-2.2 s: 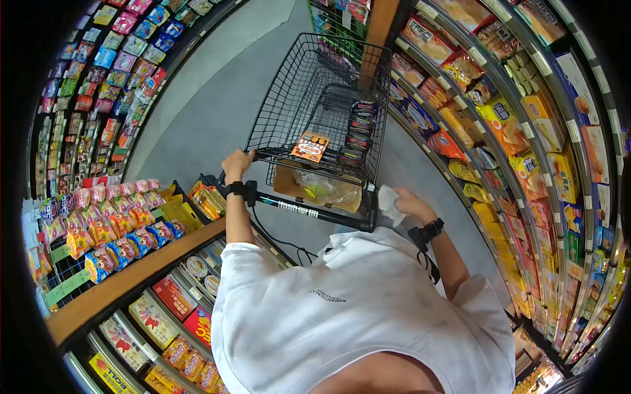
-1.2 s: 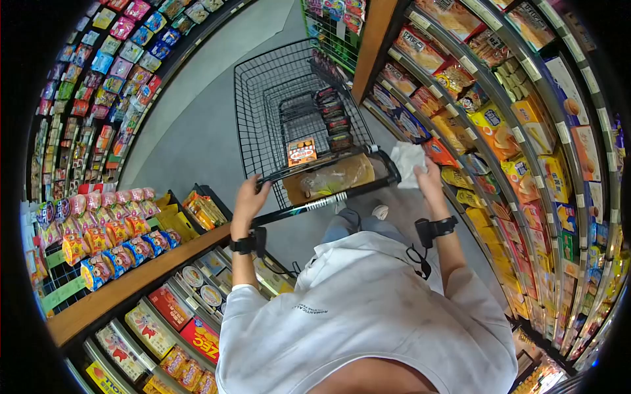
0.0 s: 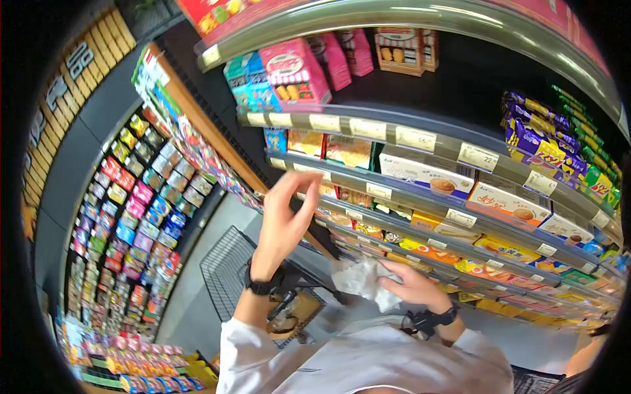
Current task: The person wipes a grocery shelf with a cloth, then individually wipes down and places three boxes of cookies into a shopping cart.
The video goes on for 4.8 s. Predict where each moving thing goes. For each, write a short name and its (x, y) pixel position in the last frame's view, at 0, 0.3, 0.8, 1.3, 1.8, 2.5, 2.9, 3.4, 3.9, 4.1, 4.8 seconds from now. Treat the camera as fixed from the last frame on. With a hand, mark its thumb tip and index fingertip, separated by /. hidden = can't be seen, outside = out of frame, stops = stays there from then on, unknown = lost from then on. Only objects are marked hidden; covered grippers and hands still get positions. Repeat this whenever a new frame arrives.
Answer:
light grey cleaning cloth: (363, 281) (408, 265) (442, 253) (426, 260) (369, 262) (250, 333) (263, 339) (279, 350) (320, 302) (350, 279) (344, 272)
orange bear cookie box: (397, 49) (397, 49) (403, 57) (410, 66) (319, 243) (227, 342) (234, 345) (266, 344) (284, 307) (294, 286) (326, 283)
left hand: (315, 189)/(318, 177) (412, 80)/(402, 48) (413, 48)/(403, 23) (405, 71)/(399, 55) (290, 273)/(276, 253) (201, 348)/(205, 342) (211, 344)/(213, 342) (259, 345)/(255, 339) (278, 302)/(274, 297) (261, 279)/(266, 277) (304, 268)/(307, 259)
right hand: (377, 281)/(371, 257) (426, 269)/(414, 246) (456, 261)/(451, 235) (441, 265)/(434, 240) (374, 255)/(372, 239) (245, 330)/(244, 318) (259, 336)/(258, 327) (281, 345)/(270, 337) (330, 293)/(312, 288) (353, 271)/(342, 262) (349, 268)/(331, 258)

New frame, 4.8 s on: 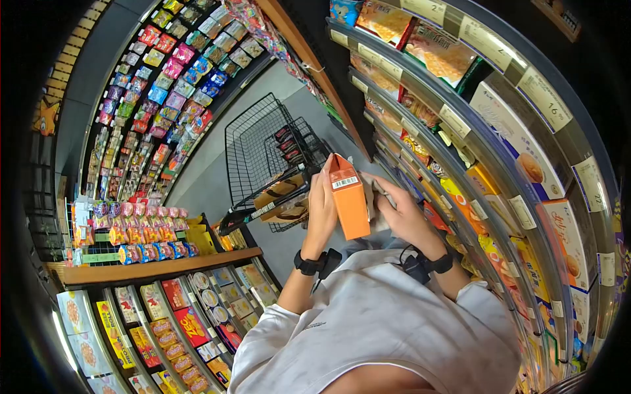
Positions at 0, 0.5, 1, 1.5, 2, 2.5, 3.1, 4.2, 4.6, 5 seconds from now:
light grey cleaning cloth: (373, 200) (302, 211) (235, 254) (226, 238) (249, 244) (279, 248) (313, 205) (271, 163) (280, 176) (299, 207)
orange bear cookie box: (347, 197) (302, 215) (241, 238) (241, 245) (238, 241) (247, 206) (282, 188) (268, 162) (277, 170) (275, 169)
left hand: (327, 175)/(335, 162) (298, 238)/(293, 190) (233, 251)/(224, 214) (226, 253)/(228, 231) (216, 243)/(218, 229) (218, 204)/(221, 196) (279, 179)/(251, 153) (255, 162)/(257, 158) (271, 176)/(271, 173) (267, 169)/(269, 166)
right hand: (380, 197)/(364, 175) (318, 214)/(298, 192) (239, 252)/(231, 235) (231, 243)/(226, 226) (253, 242)/(245, 225) (288, 245)/(286, 230) (307, 199)/(311, 182) (270, 160)/(279, 153) (280, 175)/(291, 166) (302, 210)/(313, 198)

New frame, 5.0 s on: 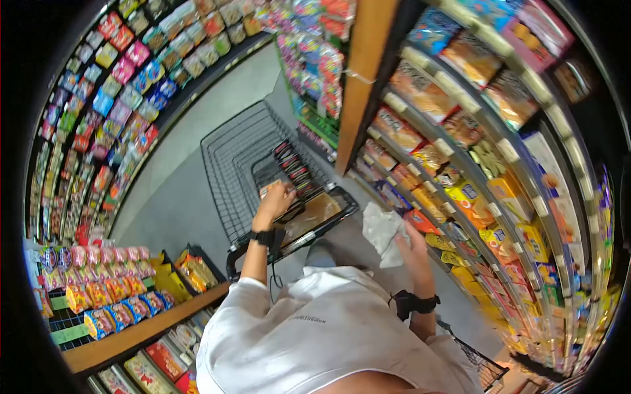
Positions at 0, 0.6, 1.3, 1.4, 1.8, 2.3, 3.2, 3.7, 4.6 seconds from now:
light grey cleaning cloth: (384, 232) (436, 272) (518, 269) (526, 269) (543, 265) (548, 257) (496, 244) (390, 327) (390, 275)
orange bear cookie box: (574, 79) (574, 79) (574, 79) (574, 79) (575, 87) (579, 94) (550, 250) (361, 344) (381, 283)
left hand: (295, 192)/(291, 187) (456, 208)/(454, 200) (592, 122)/(590, 104) (593, 120)/(588, 102) (591, 108)/(587, 84) (586, 105)/(587, 90) (536, 277)/(549, 264) (358, 344)/(313, 320) (382, 282)/(362, 240)
right hand: (396, 234)/(396, 220) (445, 275)/(446, 259) (523, 276)/(527, 260) (529, 277)/(534, 261) (544, 274)/(547, 259) (548, 265)/(552, 250) (502, 241)/(493, 219) (386, 323)/(372, 305) (391, 266)/(380, 243)

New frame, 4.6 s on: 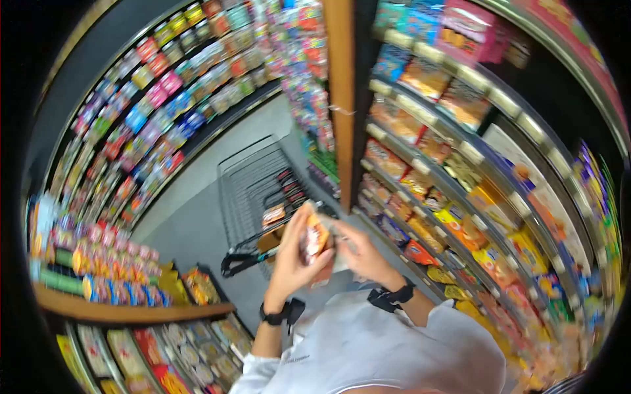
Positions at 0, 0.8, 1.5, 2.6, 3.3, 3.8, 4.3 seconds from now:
light grey cleaning cloth: (338, 251) (291, 216) (284, 200) (388, 296) (500, 272) (531, 269) (543, 263)
orange bear cookie box: (315, 241) (244, 169) (244, 200) (268, 250) hidden hidden hidden
left hand: (328, 253)/(308, 212) (262, 183)/(237, 158) (245, 208)/(247, 207) (383, 209)/(377, 209) (547, 89)/(548, 80) (523, 56)/(529, 43) (539, 61)/(543, 49)
right hand: (339, 243)/(328, 221) (294, 205)/(286, 201) (290, 195)/(293, 191) (399, 299)/(400, 285) (510, 284)/(512, 268) (537, 281)/(538, 265) (549, 274)/(547, 260)

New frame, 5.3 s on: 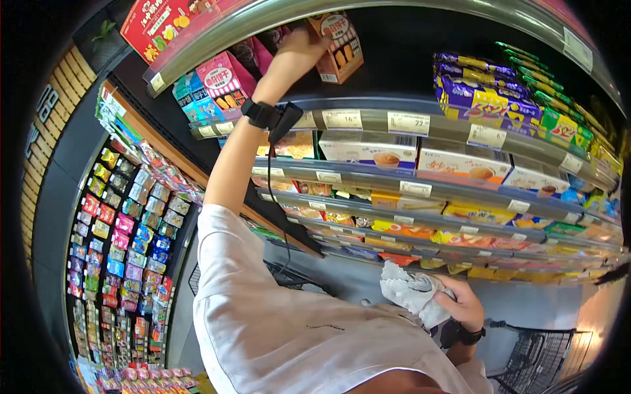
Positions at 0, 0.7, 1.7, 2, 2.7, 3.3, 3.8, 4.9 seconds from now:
light grey cleaning cloth: (414, 293) (455, 279) (285, 381) (283, 371) (289, 276) (255, 252) (225, 248) (212, 225)
orange bear cookie box: (337, 46) (325, 124) outside outside (216, 344) (237, 309) (223, 310) (206, 269)
left hand: (329, 40)/(316, 37) (326, 172)/(305, 142) outside outside (209, 349)/(216, 340) (233, 320)/(219, 309) (228, 321)/(230, 308) (195, 278)/(182, 264)
right hand: (434, 297)/(423, 278) (467, 280)/(462, 262) (301, 386)/(288, 368) (297, 375)/(274, 365) (308, 285)/(291, 272) (268, 253)/(252, 243) (234, 253)/(224, 241) (218, 225)/(214, 213)

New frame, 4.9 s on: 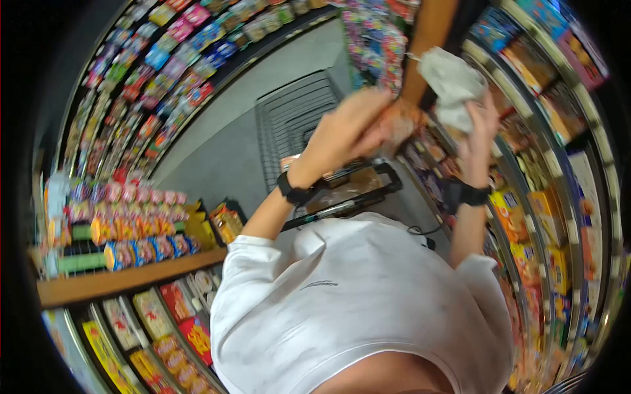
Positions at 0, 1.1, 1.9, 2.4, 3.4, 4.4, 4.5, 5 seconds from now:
light grey cleaning cloth: (454, 87) hidden (328, 132) (351, 154) (419, 313) (441, 348) (440, 343) (450, 334)
orange bear cookie box: (394, 123) (306, 76) (292, 110) (322, 141) (433, 315) (437, 344) (432, 341) (442, 317)
left hand: (385, 128)/(387, 96) (293, 74)/(307, 67) (272, 105)/(268, 90) (305, 130)/(309, 123) (445, 318)/(454, 274) (432, 352)/(447, 325) (432, 347)/(441, 319) (441, 328)/(459, 286)
right hand: (469, 98)/(469, 80) (341, 161)/(314, 152) (340, 126)/(325, 98) (349, 152)/(353, 135) (426, 310)/(436, 292) (446, 352)/(460, 337) (442, 346)/(456, 332) (449, 333)/(471, 317)

